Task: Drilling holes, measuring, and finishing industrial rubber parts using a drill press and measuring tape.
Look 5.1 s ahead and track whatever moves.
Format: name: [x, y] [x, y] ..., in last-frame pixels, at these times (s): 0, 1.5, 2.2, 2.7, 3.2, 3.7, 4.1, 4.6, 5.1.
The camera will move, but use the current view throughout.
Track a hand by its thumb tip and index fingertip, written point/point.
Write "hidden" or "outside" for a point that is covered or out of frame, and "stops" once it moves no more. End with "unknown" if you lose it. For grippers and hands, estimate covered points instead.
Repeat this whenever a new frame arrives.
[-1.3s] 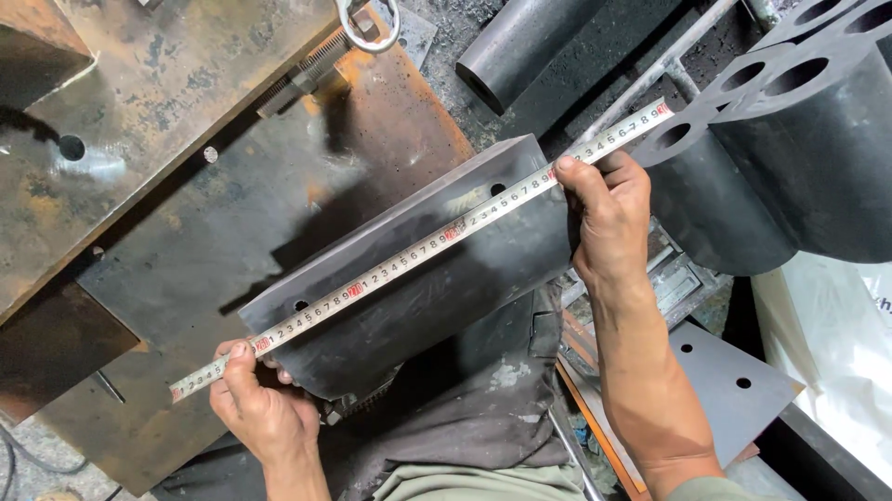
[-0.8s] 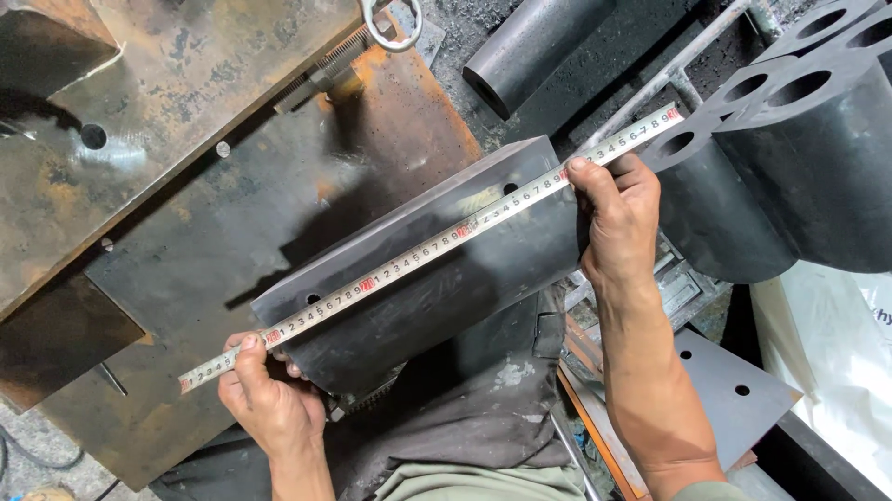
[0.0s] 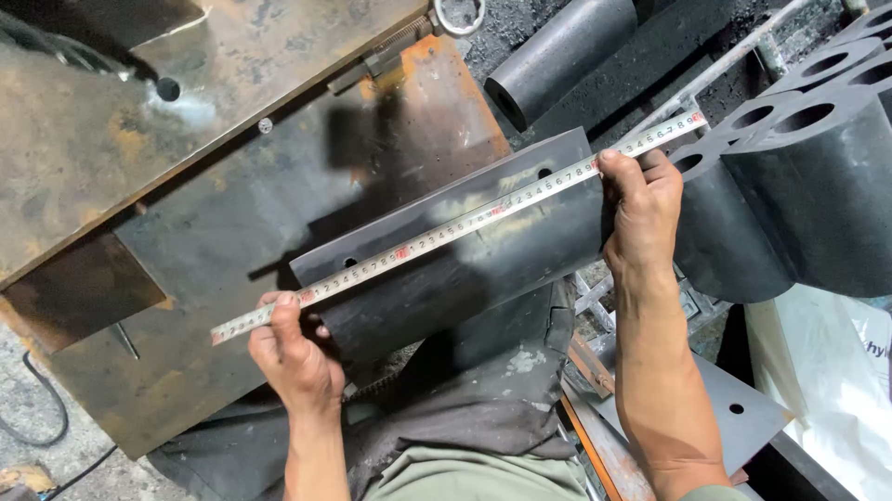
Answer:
measuring tape strip: [460, 227] [454, 221] [477, 281] [466, 280] [534, 351] [538, 349] [539, 349] [619, 315] [594, 291]
left hand: [283, 298]/[298, 303] [284, 285]/[308, 293] [287, 312]/[319, 312] [383, 294]/[402, 287] [497, 305]/[501, 305] [512, 304]/[517, 302] [518, 302]/[519, 299] [504, 146]/[496, 134] [529, 135]/[530, 141]
right hand: [610, 155]/[608, 157] [621, 147]/[624, 153] [662, 251]/[661, 289] [614, 350]/[605, 339] [562, 373]/[559, 349] [552, 365]/[551, 349] [546, 364]/[550, 348] [612, 313]/[621, 308] [587, 289]/[595, 284]

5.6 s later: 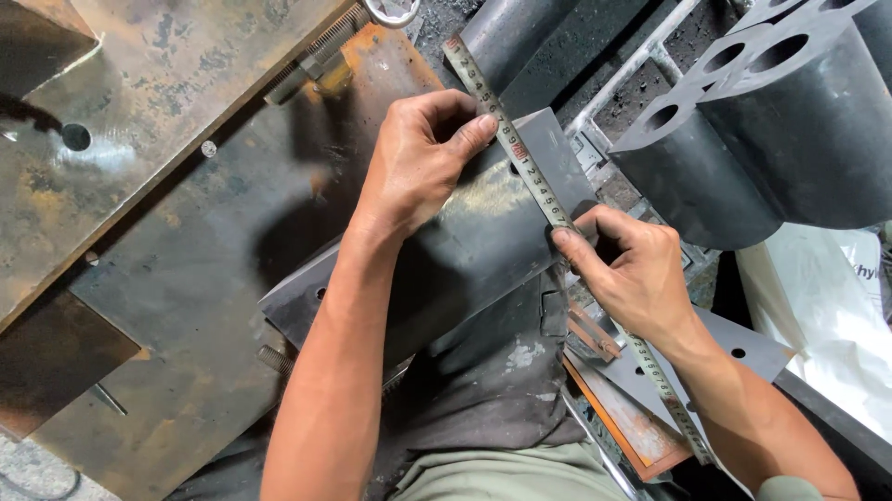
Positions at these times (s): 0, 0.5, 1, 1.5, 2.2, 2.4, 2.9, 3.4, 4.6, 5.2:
measuring tape strip: [569, 239] [560, 231] [559, 228] [559, 227] [557, 230] [558, 234] [442, 358] [364, 356] [355, 357] [291, 442]
left hand: [497, 120]/[487, 128] [487, 103]/[481, 111] [490, 111]/[479, 117] [488, 115]/[480, 118] [486, 118]/[475, 121] [482, 120]/[477, 122] [313, 251]/[315, 240] [269, 260]/[274, 250] [261, 268]/[278, 263] [100, 408]/[108, 383]
right hand: [558, 238]/[572, 235] [557, 241]/[575, 240] [559, 235]/[576, 238] [558, 237]/[575, 238] [556, 236]/[573, 239] [553, 237]/[570, 238] [449, 357]/[466, 346] [357, 369]/[387, 366] [355, 366]/[379, 358] [359, 448]/[372, 425]

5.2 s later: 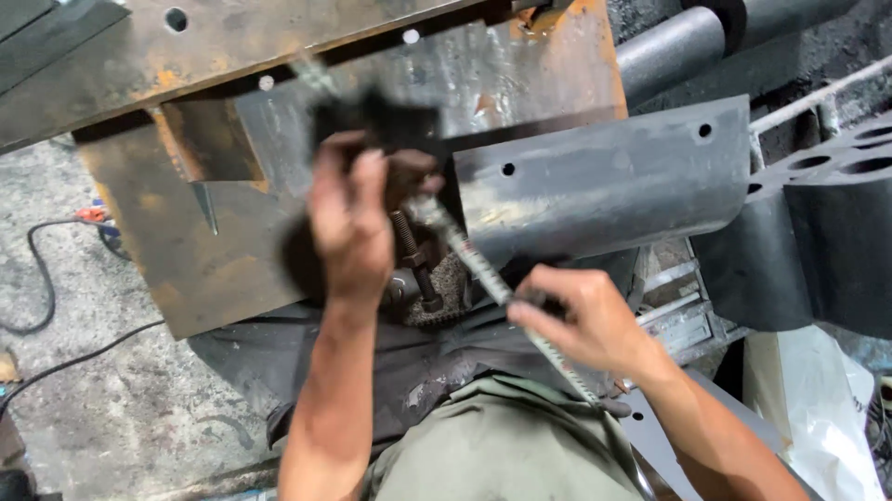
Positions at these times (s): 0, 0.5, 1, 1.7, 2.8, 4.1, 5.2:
measuring tape strip: [481, 271] [254, 337] [159, 256] [152, 233] [301, 339] [153, 224] [153, 224]
left hand: [372, 157]/[379, 144] [247, 306]/[264, 298] [174, 243]/[168, 246] [189, 247]/[165, 247] [371, 318]/[361, 307] [115, 356]/[63, 365] unknown
right hand: [511, 313]/[522, 302] [394, 376]/[404, 361] [392, 359]/[399, 343] [447, 344]/[449, 332] [471, 364]/[465, 328] [556, 313]/[551, 297] outside/[351, 500]

